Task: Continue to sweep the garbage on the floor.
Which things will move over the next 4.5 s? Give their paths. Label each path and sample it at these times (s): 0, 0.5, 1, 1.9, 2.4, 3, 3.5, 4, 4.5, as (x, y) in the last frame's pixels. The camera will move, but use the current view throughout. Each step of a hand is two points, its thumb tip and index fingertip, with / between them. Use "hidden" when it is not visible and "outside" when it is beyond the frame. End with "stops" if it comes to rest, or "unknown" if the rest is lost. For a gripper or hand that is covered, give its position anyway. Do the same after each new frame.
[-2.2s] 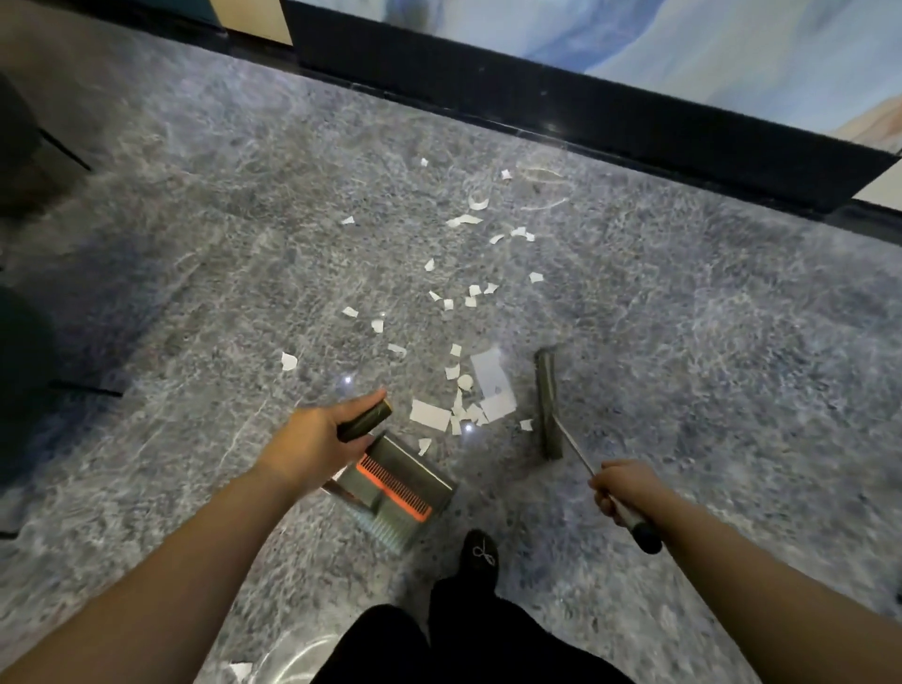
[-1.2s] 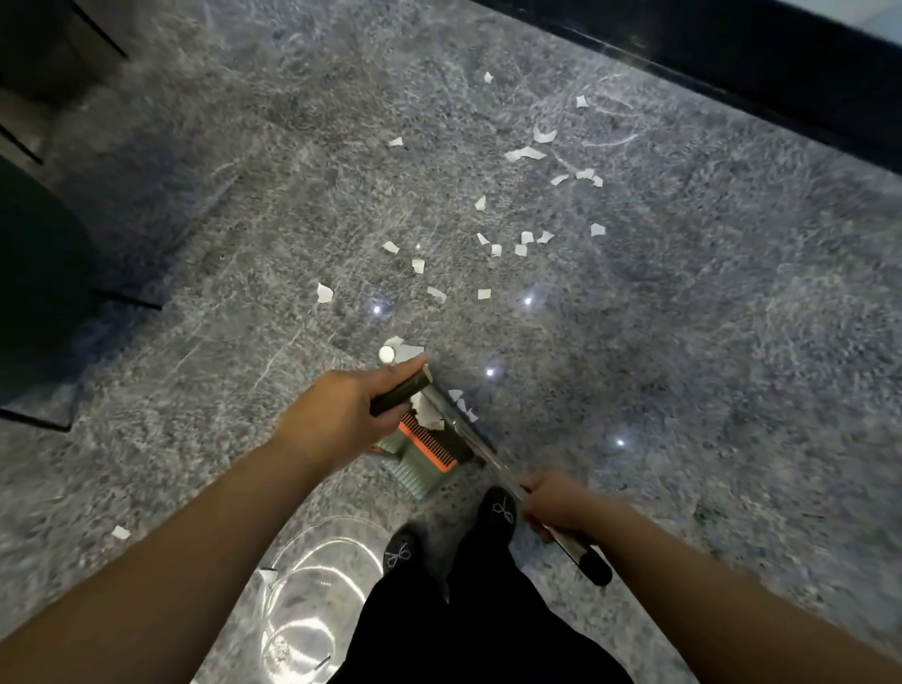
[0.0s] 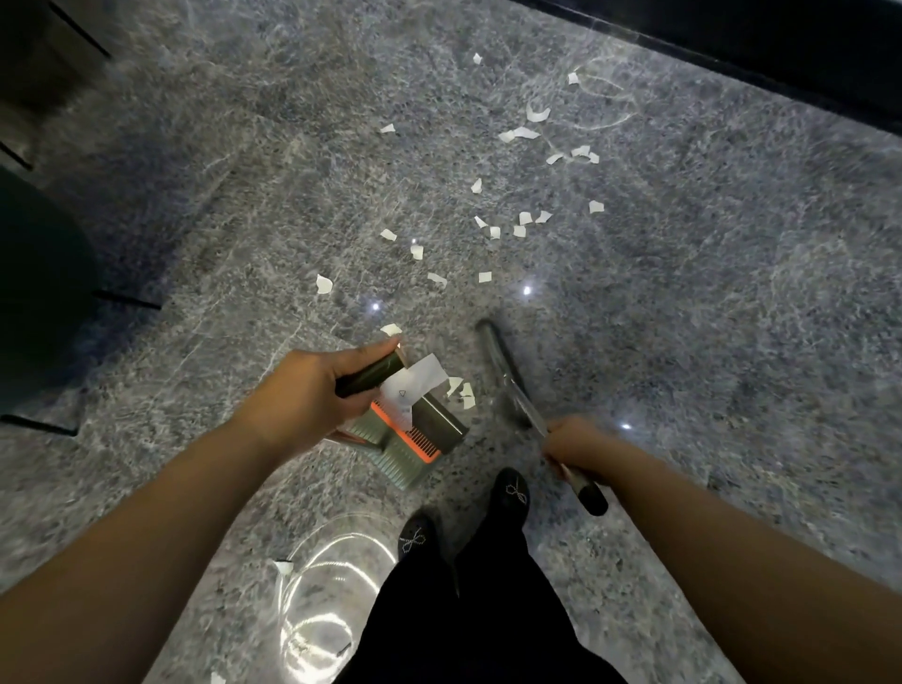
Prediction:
green dustpan with orange comb: (406, 440) (387, 442) (307, 467) (180, 545) (156, 549) (159, 555) (142, 576) (109, 585) (99, 585)
long-handled broom: (509, 382) (436, 415) (417, 390) (351, 377) (272, 473) (308, 427) (284, 468) (276, 423) (213, 491)
large white paper piece: (416, 384) (416, 384) (139, 499) outside outside outside outside outside outside
small round white cap: (388, 345) (388, 345) (388, 345) (388, 345) (345, 381) (177, 524) (157, 547) (123, 552) (113, 551)
left hand: (376, 395)/(397, 339) (364, 403)/(381, 341) (253, 456)/(245, 391) (99, 505)/(84, 449) (126, 483)/(113, 422) (103, 527)/(80, 469) (74, 533)/(57, 472) (31, 544)/outside (26, 548)/(4, 485)
right hand: (546, 449)/(544, 453) (519, 503)/(496, 491) (508, 483)/(487, 470) (408, 418)/(408, 438) (371, 515)/(365, 490) (408, 497)/(398, 478) (371, 512)/(366, 481) (357, 484)/(355, 458) (327, 530)/(318, 492)

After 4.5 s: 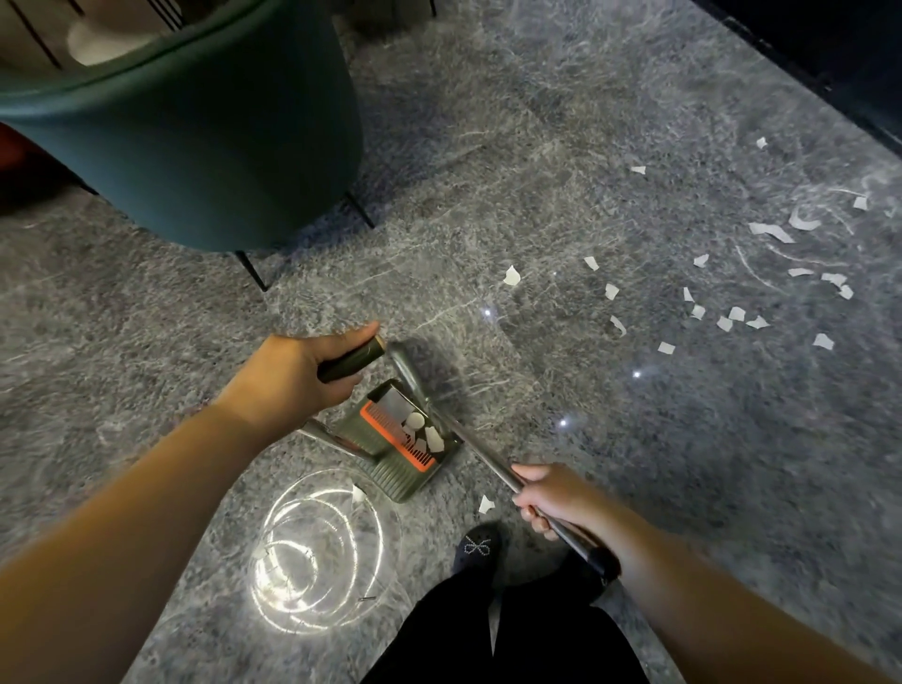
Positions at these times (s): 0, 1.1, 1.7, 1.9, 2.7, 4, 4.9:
green dustpan with orange comb: (395, 441) (389, 595) outside outside outside outside outside
long-handled broom: (431, 409) (511, 473) (455, 559) (430, 582) (421, 588) (452, 526) (435, 528)
large white paper piece: (393, 406) (385, 548) (345, 667) outside outside (330, 681) outside
small round white cap: (414, 420) (412, 567) outside outside outside outside hidden
left hand: (359, 378)/(379, 321) (289, 563)/(307, 498) (318, 650)/(351, 615) (306, 665)/(341, 628) (323, 653)/(350, 604) (311, 665)/(338, 633) (294, 671)/(297, 659)
right hand: (519, 505)/(509, 465) (604, 613)/(592, 565) outside/(509, 683) outside outside (505, 682)/(505, 613) outside/(483, 616)

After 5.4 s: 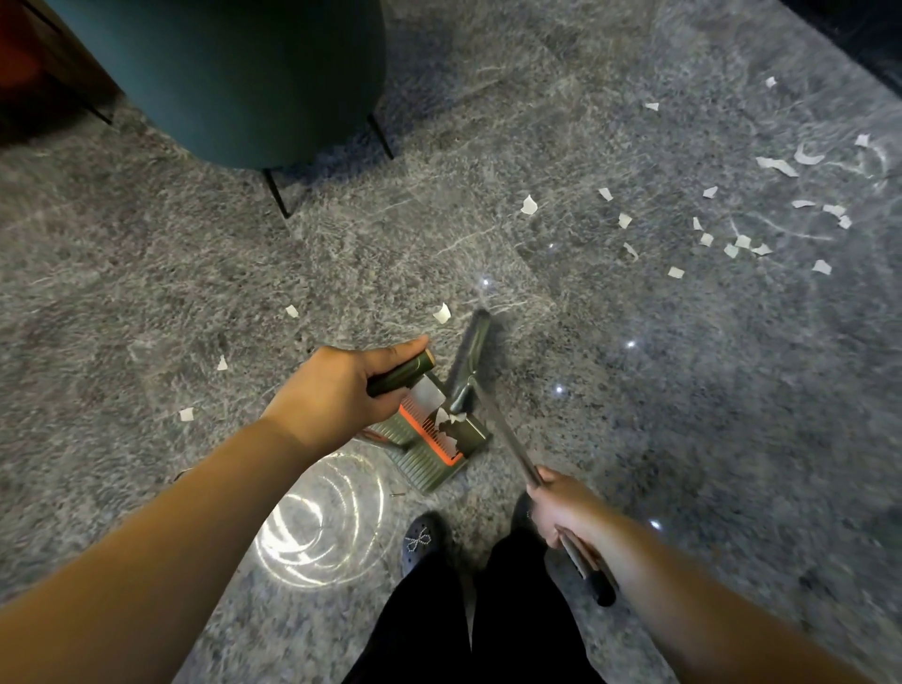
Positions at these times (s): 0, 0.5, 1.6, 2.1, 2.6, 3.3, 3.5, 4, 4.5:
green dustpan with orange comb: (427, 440) (433, 438) (420, 441) (403, 411) (423, 331) (413, 306) (406, 314) (378, 346) (307, 441)
long-handled broom: (474, 377) (494, 352) (476, 380) (478, 287) (476, 235) (428, 249) (423, 257) (406, 295) (370, 310)
large white paper piece: (424, 398) (430, 399) (419, 405) (391, 381) (404, 305) (393, 284) (382, 291) (356, 325) (282, 417)
left hand: (405, 392)/(431, 332) (404, 399)/(434, 343) (394, 384)/(417, 321) (341, 398)/(338, 329) (378, 322)/(366, 263) (372, 311)/(364, 243) (366, 305)/(355, 241) (327, 367)/(302, 299) (255, 476)/(217, 409)
right hand: (532, 487)/(526, 491) (544, 465)/(539, 446) (558, 492)/(546, 490) (556, 394)/(552, 372) (544, 295)/(533, 292) (536, 320)/(525, 305) (505, 310)/(497, 297) (532, 355)/(517, 339) (475, 333)/(462, 326)

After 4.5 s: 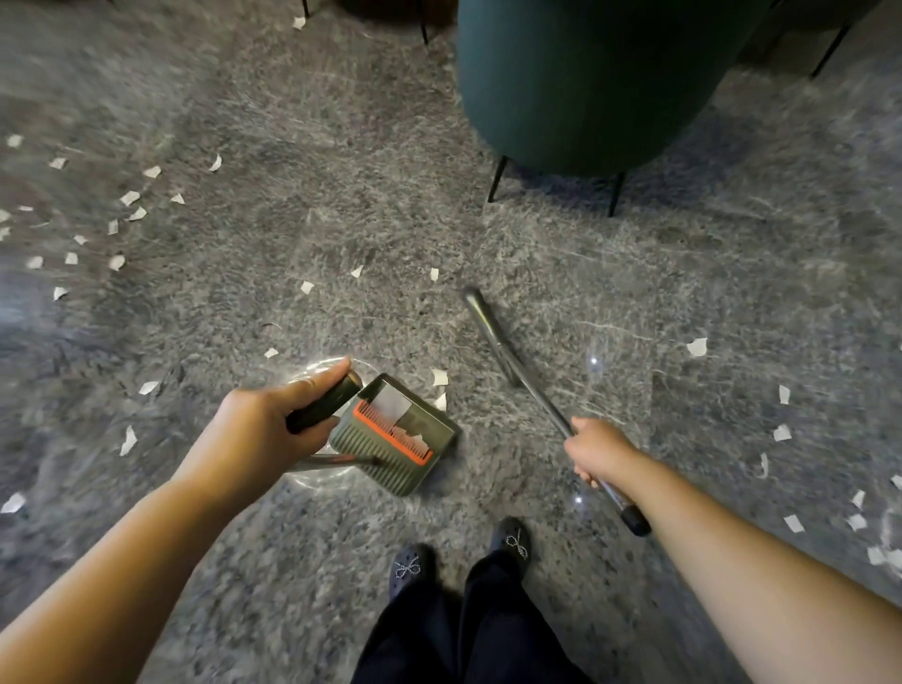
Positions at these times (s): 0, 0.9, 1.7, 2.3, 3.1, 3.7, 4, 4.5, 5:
green dustpan with orange comb: (390, 437) (328, 470) (342, 484) (689, 463) outside outside outside outside outside
long-handled broom: (505, 348) (391, 435) (416, 422) (766, 461) outside outside outside outside outside
large white paper piece: (389, 403) (316, 439) (331, 450) (690, 424) outside outside outside outside outside
left hand: (335, 427)/(355, 364) (293, 424)/(307, 364) (311, 447)/(329, 390) (662, 398)/(711, 336) outside outside outside outside outside
right hand: (574, 443)/(566, 423) (499, 541)/(490, 498) (502, 570)/(507, 525) (790, 643)/(781, 606) outside outside outside outside outside

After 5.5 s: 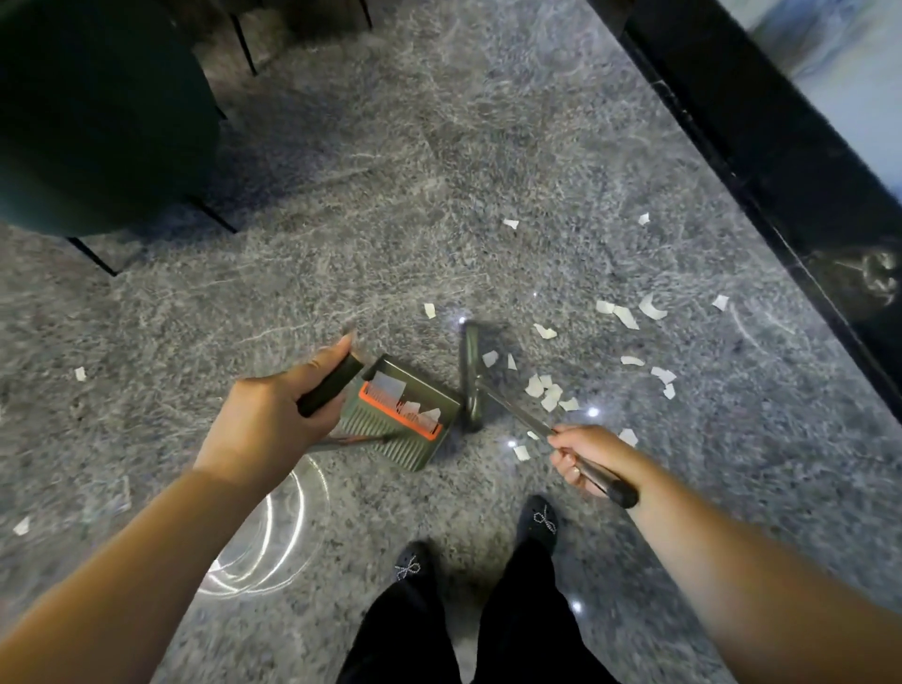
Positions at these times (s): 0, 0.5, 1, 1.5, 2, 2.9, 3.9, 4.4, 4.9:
green dustpan with orange comb: (400, 413) (481, 381) (538, 392) (532, 401) (539, 338) (307, 231) (490, 171) (479, 71) (460, 29)
long-handled broom: (476, 381) (556, 353) (569, 401) (595, 389) (591, 316) (398, 236) (592, 217) (530, 120) (520, 97)
large white paper piece: (386, 388) (463, 357) (522, 367) (517, 376) (524, 314) (295, 213) (482, 150) (472, 51) (456, 12)
left hand: (341, 400)/(348, 339) (428, 375)/(437, 313) (468, 364)/(479, 302) (479, 377)/(503, 316) (467, 322)/(492, 253) (249, 251)/(250, 180) (437, 155)/(452, 98) (434, 78)/(454, 16) (418, 35)/outside
right hand: (547, 443)/(542, 439) (633, 414)/(624, 412) (674, 464)/(653, 449) (685, 477)/(666, 456) (668, 394)/(656, 386) (463, 282)/(454, 274) (639, 285)/(640, 278) (568, 177)/(567, 174) (557, 146)/(556, 139)

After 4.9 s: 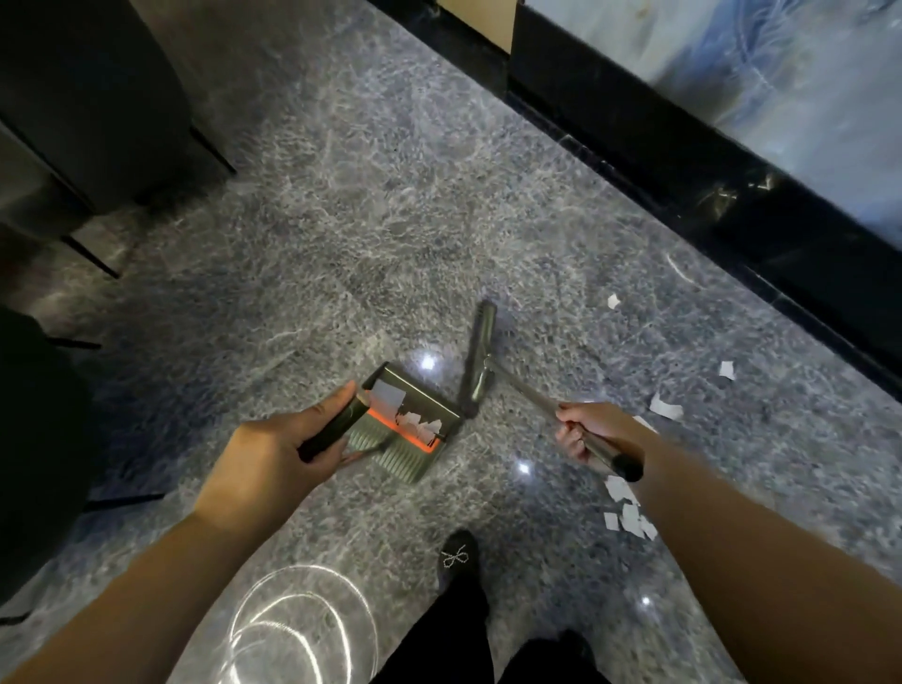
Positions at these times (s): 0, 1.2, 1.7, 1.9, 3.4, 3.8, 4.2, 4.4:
green dustpan with orange comb: (402, 423) (649, 245) (656, 165) (706, 165) (889, 295) (796, 348) (790, 383) (794, 392)
long-handled broom: (483, 361) (691, 269) (692, 226) (725, 263) (863, 386) (862, 430) outside outside
large white paper piece: (386, 398) (646, 218) (658, 142) (708, 141) (897, 269) (814, 327) (811, 361) (817, 374)
left hand: (341, 451)/(354, 382) (590, 240)/(633, 168) (600, 168)/(660, 109) (641, 176)/(732, 93) (815, 269)/outside (751, 304)/(847, 269) (759, 332)/(859, 313) (763, 337)/(872, 321)
right hand: (557, 418)/(557, 418) (732, 350)/(726, 342) (718, 295)/(712, 290) (737, 341)/(739, 334) (858, 480)/(860, 477) (816, 541)/(809, 524) (819, 645)/(809, 637) outside

